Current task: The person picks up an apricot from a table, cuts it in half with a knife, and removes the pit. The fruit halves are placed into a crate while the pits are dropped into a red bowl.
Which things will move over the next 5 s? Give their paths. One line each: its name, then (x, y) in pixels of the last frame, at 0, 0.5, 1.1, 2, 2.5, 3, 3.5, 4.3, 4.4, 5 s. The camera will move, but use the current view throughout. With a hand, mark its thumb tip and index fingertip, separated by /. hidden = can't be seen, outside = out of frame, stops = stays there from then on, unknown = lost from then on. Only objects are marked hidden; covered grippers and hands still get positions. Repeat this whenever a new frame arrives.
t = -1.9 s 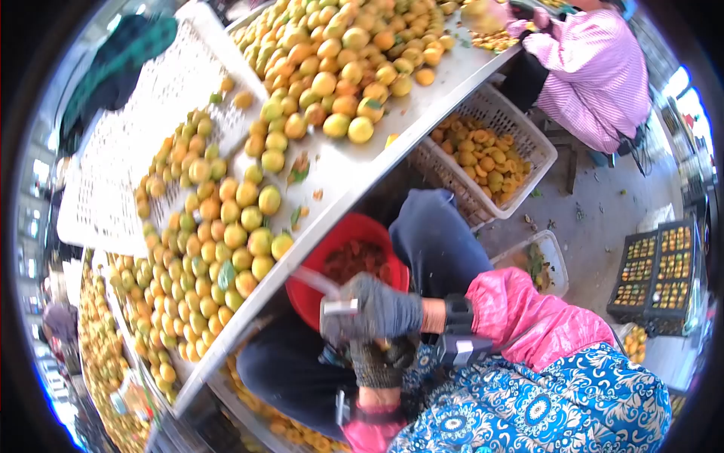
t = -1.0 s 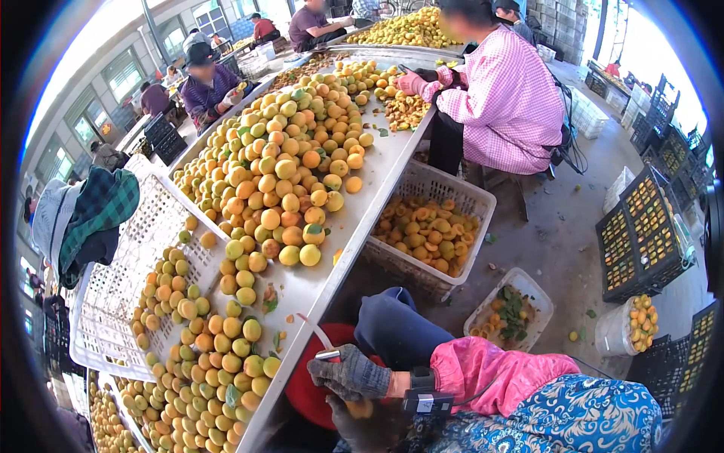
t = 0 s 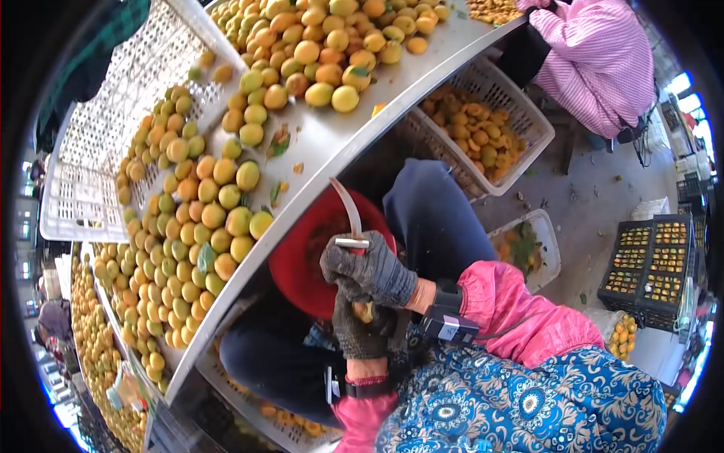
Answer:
curved knife with red handle: (355, 232) (357, 229) (356, 236) (382, 231) (347, 313) (355, 295) (315, 268) (307, 255) (303, 254) (295, 276)
cut apricot half: (363, 310) (364, 303) (366, 310) (351, 305) (342, 310) (341, 313) (239, 394) hidden hidden hidden
left hand: (344, 292)/(356, 273) (371, 286)/(367, 269) (379, 292)/(369, 277) (324, 293)/(342, 284) (335, 311)/(339, 298) (332, 307)/(344, 301) (232, 392)/(233, 376) (271, 345)/(249, 340) (277, 351)/(259, 344) (258, 402)/(250, 399)
right hand: (325, 256)/(326, 271) (324, 252)/(328, 267) (325, 258)/(329, 271) (343, 264)/(343, 258) (351, 330)/(341, 301) (347, 307)/(343, 292) (312, 289)/(312, 275) (309, 276)/(313, 269) (305, 277)/(309, 269) (296, 294)/(294, 285)

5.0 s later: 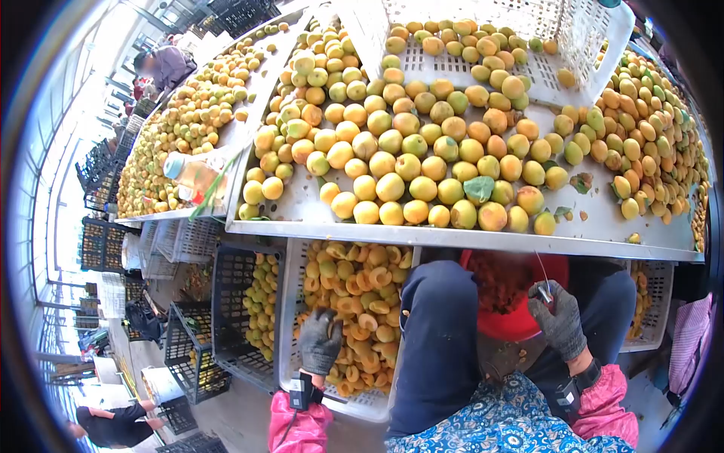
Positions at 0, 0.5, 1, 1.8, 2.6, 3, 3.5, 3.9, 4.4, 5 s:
curved knife with red handle: (547, 290) (552, 287) (557, 290) (591, 301) (604, 332) (599, 345) (583, 351) (583, 347) (601, 344) (577, 364)
orange-yellow apricot: hidden hidden (342, 105) (519, 194) (597, 314) (603, 338) (580, 341) (587, 332) (560, 322) (562, 358)
left hand: (340, 325)/(334, 315) (341, 129)/(332, 119) (367, 121)/(344, 111) (528, 198)/(519, 175) (595, 312)/(600, 309) (607, 349)/(600, 317) (577, 355)/(589, 323) (591, 348)/(585, 320) (567, 336)/(562, 310) (553, 335)/(560, 345)
right hand: (535, 301)/(535, 293) (544, 301)/(540, 289) (550, 303)/(550, 290) (586, 321)/(577, 303) (599, 351)/(603, 317) (586, 373)/(586, 346) (581, 365)/(580, 352) (575, 364)/(580, 344) (589, 366)/(589, 350) (562, 384)/(578, 345)

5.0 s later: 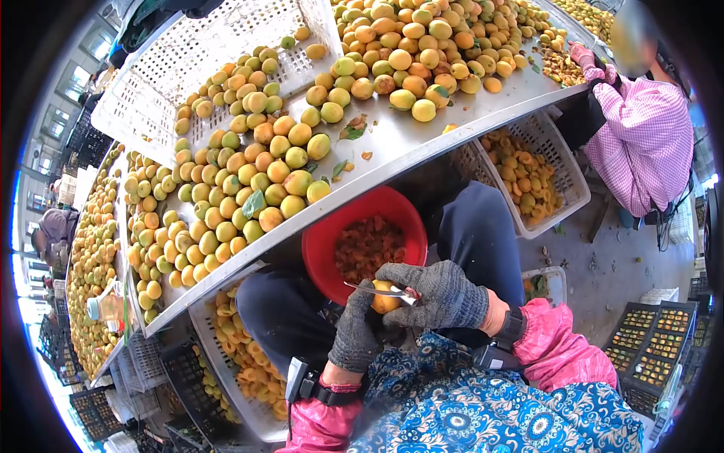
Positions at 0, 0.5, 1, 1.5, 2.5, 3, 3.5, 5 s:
curved knife with red handle: (397, 294) (385, 288) (404, 242) (288, 234) (350, 215) (339, 249) (357, 225) (379, 192)
orange-yellow apricot: (384, 297) (377, 286) (381, 266) (338, 315) (358, 314) (327, 259) (336, 253) hidden
left hand: (360, 282)/(389, 283) (353, 270)/(380, 277) (358, 269)/(377, 268) (299, 303)/(340, 289) (327, 279)/(357, 270) (302, 240)/(329, 231) (307, 240)/(324, 219) (329, 148)/(315, 132)
right hand: (392, 323)/(383, 276) (378, 305)/(377, 268) (387, 255)/(383, 263) (277, 285)/(284, 273) (339, 200)/(331, 224) (331, 262)/(323, 240) (341, 249)/(347, 235) (375, 201)/(377, 189)

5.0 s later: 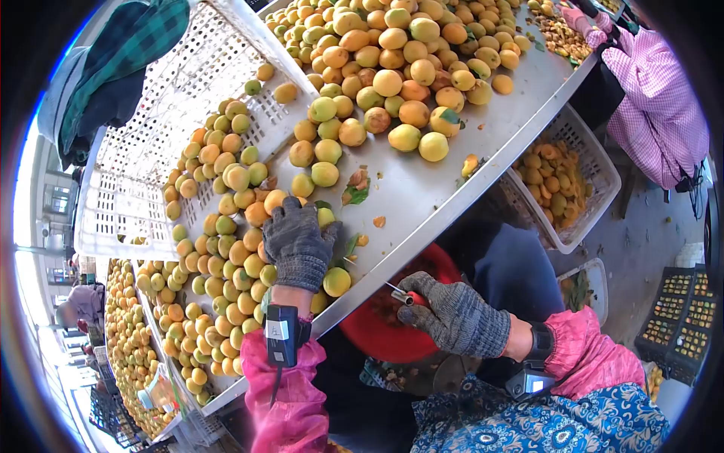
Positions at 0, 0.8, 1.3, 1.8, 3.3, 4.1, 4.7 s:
curved knife with red handle: (404, 296) (402, 344) (427, 360) (439, 363) (426, 360) (422, 360) (398, 380)
yellow-green apricot: (324, 217) (373, 338) (395, 371) (400, 376) (391, 364) (394, 372) (395, 379)
left hand: (333, 227)/(311, 212) (351, 370)/(372, 321) (404, 400)/(385, 352) (413, 397)/(394, 360) (412, 384)/(387, 351) (395, 386)/(388, 355) (361, 385)/(392, 366)
right hand: (401, 314)/(400, 288) (407, 368)/(395, 326) (438, 386)/(417, 365) (465, 379)/(438, 373) (430, 380)/(434, 354) (422, 395)/(413, 366) (399, 406)/(390, 378)

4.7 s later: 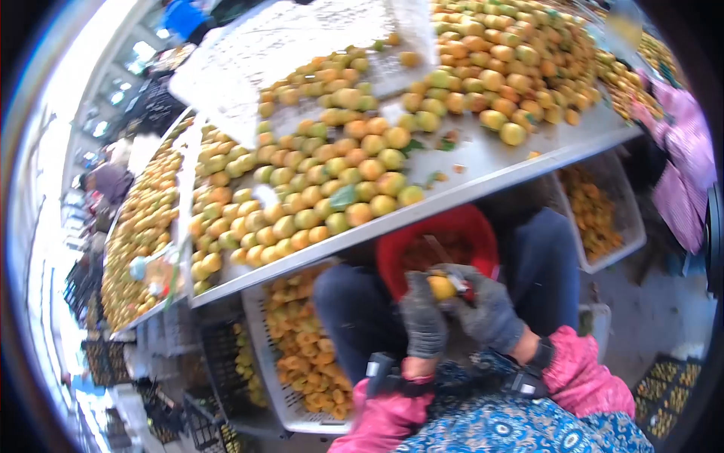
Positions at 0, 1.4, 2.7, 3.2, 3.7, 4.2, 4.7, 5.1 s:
curved knife with red handle: (452, 274) (449, 249) (439, 304) (441, 287) (472, 252) (466, 266) (470, 277) (468, 274)
yellow-green apricot: (441, 287) (425, 270) (443, 301) (439, 292) (438, 277) (447, 281) (451, 281) (450, 287)
left hand: (414, 274)/(440, 276) (415, 268)/(420, 259) (427, 276)/(448, 277) (416, 281)/(433, 271) (412, 269)/(440, 264) (431, 284)/(443, 251) (458, 293)/(454, 268) (455, 287)/(454, 269)
right hand: (443, 305)/(446, 270) (435, 275)/(434, 264) (445, 322)/(436, 283) (439, 298)/(438, 272) (457, 271)/(455, 258) (458, 292)/(457, 265) (467, 291)/(463, 262) (458, 302)/(451, 267)

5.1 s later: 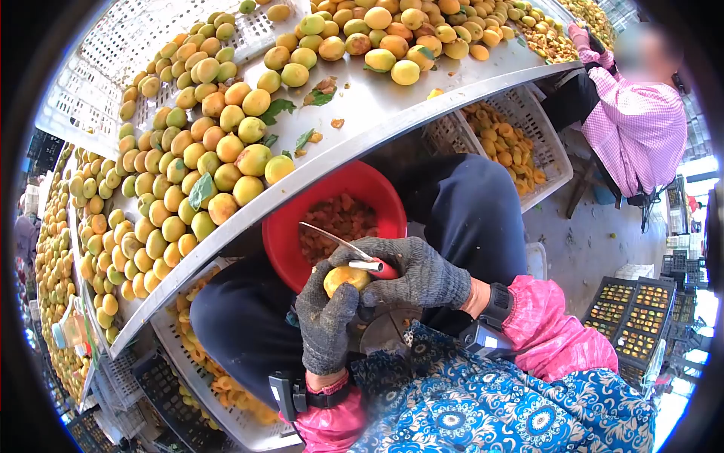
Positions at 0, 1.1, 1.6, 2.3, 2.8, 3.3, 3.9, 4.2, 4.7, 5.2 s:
curved knife with red handle: (366, 260) (374, 250) (385, 238) (404, 263) (402, 291) (409, 296) (400, 308) (406, 307) (416, 271) (405, 290)
yellow-green apricot: (346, 282) (349, 282) (342, 260) (351, 280) (371, 299) (375, 308) (377, 312) (382, 309) (385, 288) (391, 308)
left hand: (351, 284)/(348, 256) (334, 259)/(358, 254) (344, 262)/(343, 252) (346, 292)/(346, 259) (376, 319)/(371, 273) (396, 324)/(380, 293) (392, 324)/(376, 298) (395, 323)/(374, 296) (376, 290)/(378, 266) (367, 285)/(387, 290)
right hand: (362, 301)/(341, 255) (347, 274)/(341, 258) (360, 258)/(347, 245) (404, 285)/(398, 272) (403, 310)/(393, 291) (417, 315)/(409, 295) (421, 316)/(411, 303) (427, 311)/(419, 299) (403, 310)/(398, 273) (404, 327)/(392, 289)

